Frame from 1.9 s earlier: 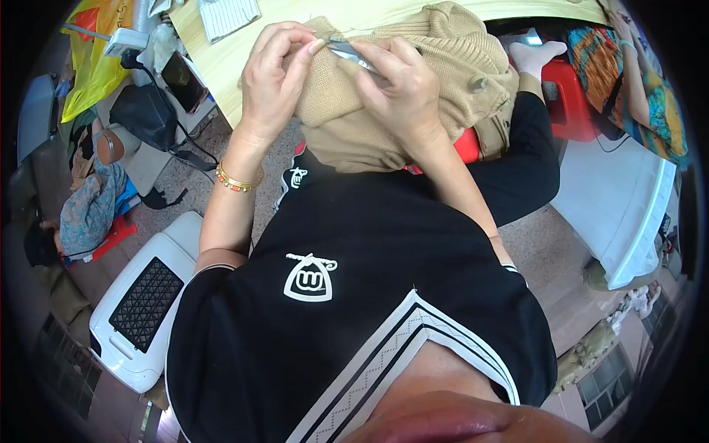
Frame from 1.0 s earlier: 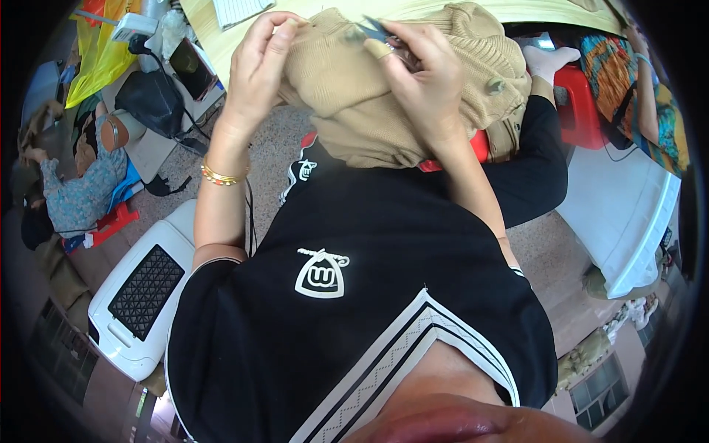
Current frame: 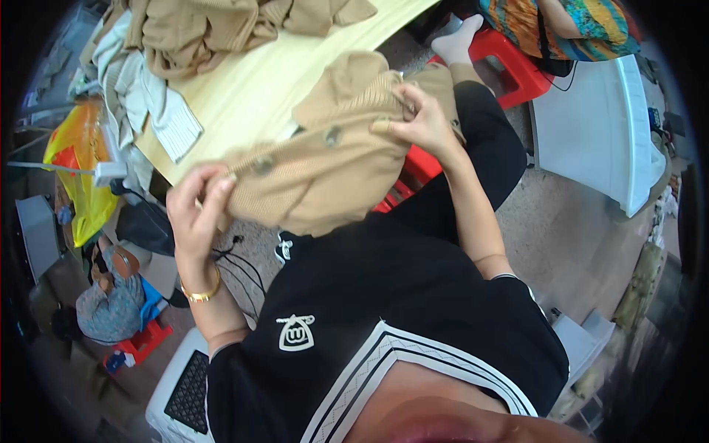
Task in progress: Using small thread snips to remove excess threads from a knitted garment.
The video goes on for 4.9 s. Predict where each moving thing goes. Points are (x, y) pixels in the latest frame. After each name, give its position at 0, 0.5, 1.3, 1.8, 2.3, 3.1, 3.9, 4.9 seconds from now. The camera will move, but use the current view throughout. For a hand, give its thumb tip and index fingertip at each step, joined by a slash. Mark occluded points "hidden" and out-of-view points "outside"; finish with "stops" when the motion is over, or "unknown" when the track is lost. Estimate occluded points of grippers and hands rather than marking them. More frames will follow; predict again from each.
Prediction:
small metal thread snips: (408, 102) (395, 109) (363, 130) (387, 69) (369, 92) (386, 95) (368, 95) (356, 90)
tan knitted cardigan with buttons: (332, 155) (364, 113) (330, 175) (339, 152) stops
left hand: (229, 182)/(225, 175) (277, 224)/(273, 178) (294, 108)/(302, 68) (314, 106)/(315, 82) (333, 107)/(323, 85) (329, 88)/(322, 85) (327, 89)/(319, 87) (325, 92)/(319, 88)
right hand: (377, 127)/(386, 99) (423, 16)/outside (332, 153)/(325, 92) (352, 76)/(356, 55) (354, 94)/(347, 74) (370, 97)/(376, 71) (370, 98)/(370, 77) (360, 98)/(360, 73)

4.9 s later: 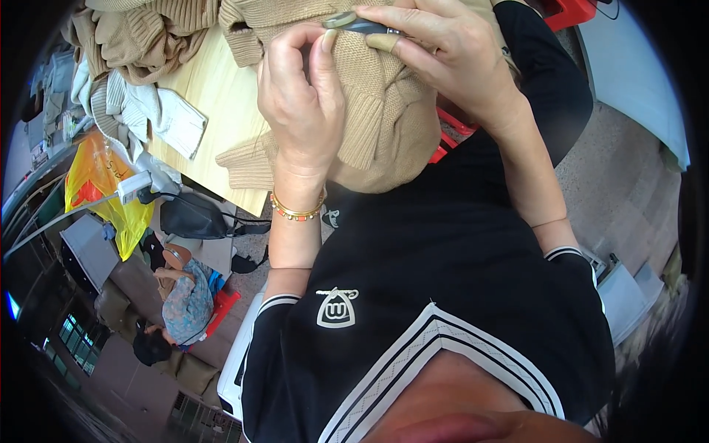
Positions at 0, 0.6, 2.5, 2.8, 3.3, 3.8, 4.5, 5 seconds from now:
small metal thread snips: (370, 27) (371, 27) (383, 70) (381, 68) (378, 67) (379, 66) (350, 114) (363, 75)
tan knitted cardigan with buttons: (374, 109) (379, 110) (339, 139) (347, 133) (352, 130) (353, 131) (350, 146) (362, 133)
left hand: (330, 37)/(320, 34) (310, 43)/(301, 40) (288, 117)/(267, 107) (299, 100)/(289, 94) (301, 115)/(299, 107) (323, 115)/(310, 96) (303, 117)/(296, 109) (320, 106)/(310, 104)
right hand: (379, 35)/(367, 2) (379, 34)/(375, 8) (375, 90)/(355, 58) (376, 87)/(358, 55) (374, 87)/(356, 54) (376, 86)/(358, 52) (359, 115)/(315, 83) (348, 95)/(324, 75)

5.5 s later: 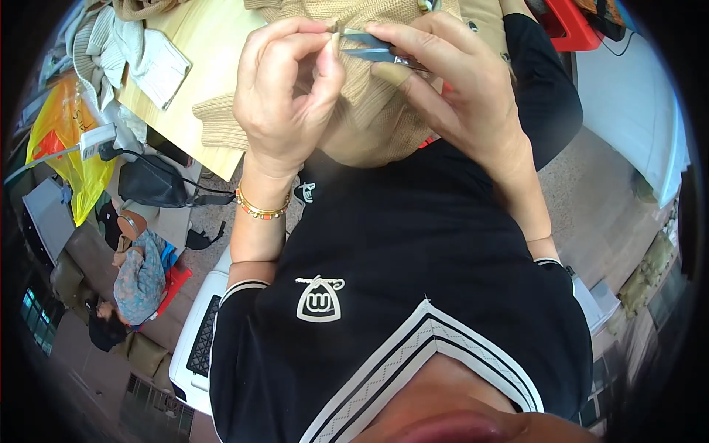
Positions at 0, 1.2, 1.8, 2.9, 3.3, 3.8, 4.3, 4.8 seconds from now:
small metal thread snips: (382, 51) (372, 47) (386, 51) (400, 41) (408, 47) (405, 41) (382, 37) (388, 42)
tan knitted cardigan with buttons: (366, 94) (360, 95) (372, 99) (362, 94) (371, 102) (380, 98) (371, 97) (376, 100)
left hand: (330, 45)/(320, 35) (331, 53)/(320, 42) (349, 62)/(348, 52) (329, 47)/(329, 33) (331, 49)/(331, 40) (330, 42)/(322, 34) (311, 41)/(302, 26) (327, 41)/(314, 25)
right hand: (388, 72)/(370, 27) (382, 62)/(380, 25) (394, 63)/(395, 27) (397, 62)/(393, 23) (397, 63)/(381, 15) (407, 54)/(398, 10) (394, 48)/(383, 13) (400, 52)/(405, 37)

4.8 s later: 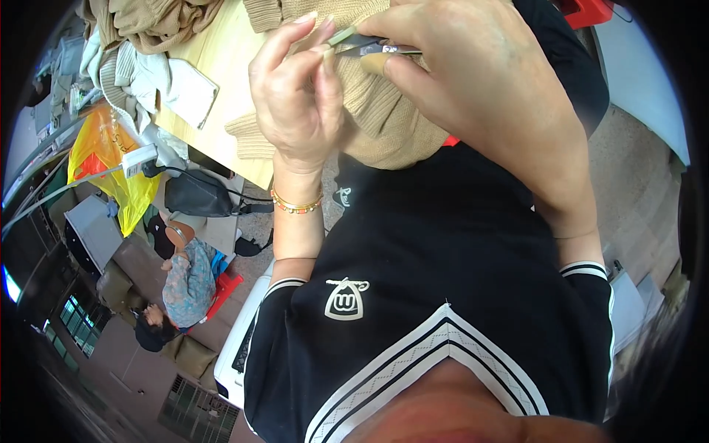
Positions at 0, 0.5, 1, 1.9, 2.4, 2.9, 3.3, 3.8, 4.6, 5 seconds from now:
small metal thread snips: (374, 47) (396, 51) outside (519, 57) (472, 80) (520, 75) (524, 64) (535, 71) (531, 68) (517, 57)
tan knitted cardigan with buttons: (379, 102) (386, 101) (374, 55) (400, 75) (374, 64) (357, 43) (470, 87) hidden hidden hidden
left hand: (328, 54)/(311, 42) (327, 58)/(309, 44) (351, 90)/(330, 79) outside outside (337, 41)/outside (439, 90)/(415, 16) unknown
right hand: (386, 54)/(390, 39) (386, 44)/(382, 22) (489, 11)/outside (507, 56)/(480, 53) (447, 101)/(446, 91) (501, 73)/(497, 75) (509, 62)/(501, 60) (519, 66)/(512, 64) (514, 67)/(505, 62) (499, 58)/(493, 56)

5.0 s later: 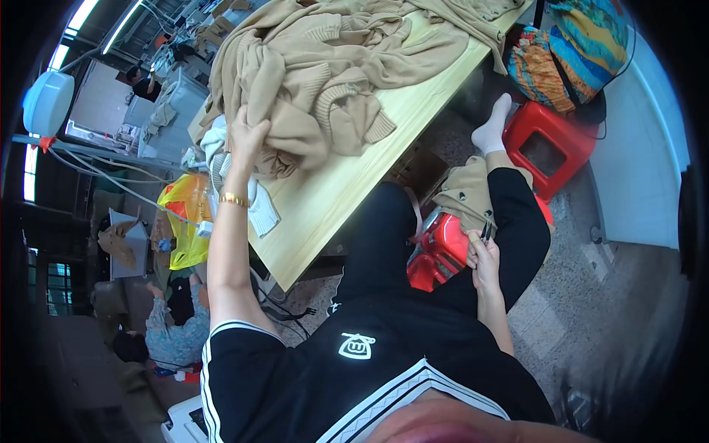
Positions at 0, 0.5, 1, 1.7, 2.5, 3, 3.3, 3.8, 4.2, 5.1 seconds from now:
small metal thread snips: (486, 233) (489, 233) (484, 235) (482, 240) (464, 239) (465, 238) (472, 245) (420, 220) (410, 212) (416, 256)
tan knitted cardigan with buttons: (282, 94) (307, 140) (319, 187) (345, 171) (350, 148) (344, 158) (321, 174) (354, 154) (354, 145) (332, 178)
left hand: (265, 122)/(258, 106) (354, 244)/(345, 227) (295, 141)/(267, 133) (344, 248)/(344, 248) (305, 188)/(292, 174) (245, 199)/(244, 195) (203, 190)/(219, 165) (415, 275)/(436, 269) (404, 281)/(422, 275) (255, 152)/(270, 136)
right hand: (471, 235)/(468, 233) (475, 236)/(472, 235) (470, 238)/(467, 239) (467, 244)/(465, 243) (453, 243)/(455, 243) (454, 243)/(456, 243) (458, 244)/(458, 245) (405, 233)/(395, 213) (391, 219)/(396, 201) (397, 269)/(390, 259)

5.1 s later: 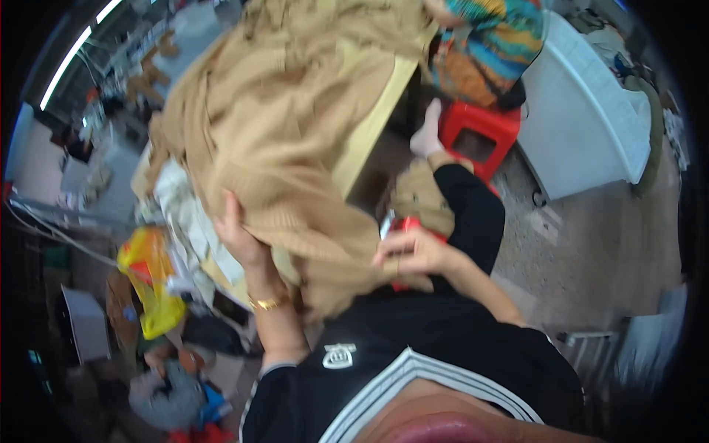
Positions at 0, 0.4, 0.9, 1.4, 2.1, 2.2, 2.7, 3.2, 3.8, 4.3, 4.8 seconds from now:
small metal thread snips: (399, 254) (404, 280) (458, 269) (450, 272) (423, 247) (417, 243) (387, 228) (384, 202) (401, 171) (385, 186) (382, 211)
tan knitted cardigan with buttons: (301, 205) (313, 229) (329, 192) (327, 198) (336, 254) (340, 252) (342, 257) (340, 250) (341, 252) (345, 250) (343, 256)
left hand: (222, 193)/(231, 175) (243, 207)/(258, 186) (253, 162)/(263, 148) (255, 158)/(263, 143) (280, 247)/(281, 234) (305, 232)/(303, 234) (333, 236)/(332, 227) (327, 227)/(325, 207) (309, 230)/(319, 218) (365, 224)/(349, 209) (344, 218)/(343, 212)
right hand: (386, 271)/(376, 264) (402, 300)/(384, 302) (455, 294)/(443, 289) (444, 293)/(434, 288) (413, 262)/(404, 255) (406, 259)/(400, 256) (367, 251)/(356, 227) (357, 220)/(355, 214) (386, 165)/(378, 181) (371, 186)/(360, 188) (364, 220)/(355, 188)

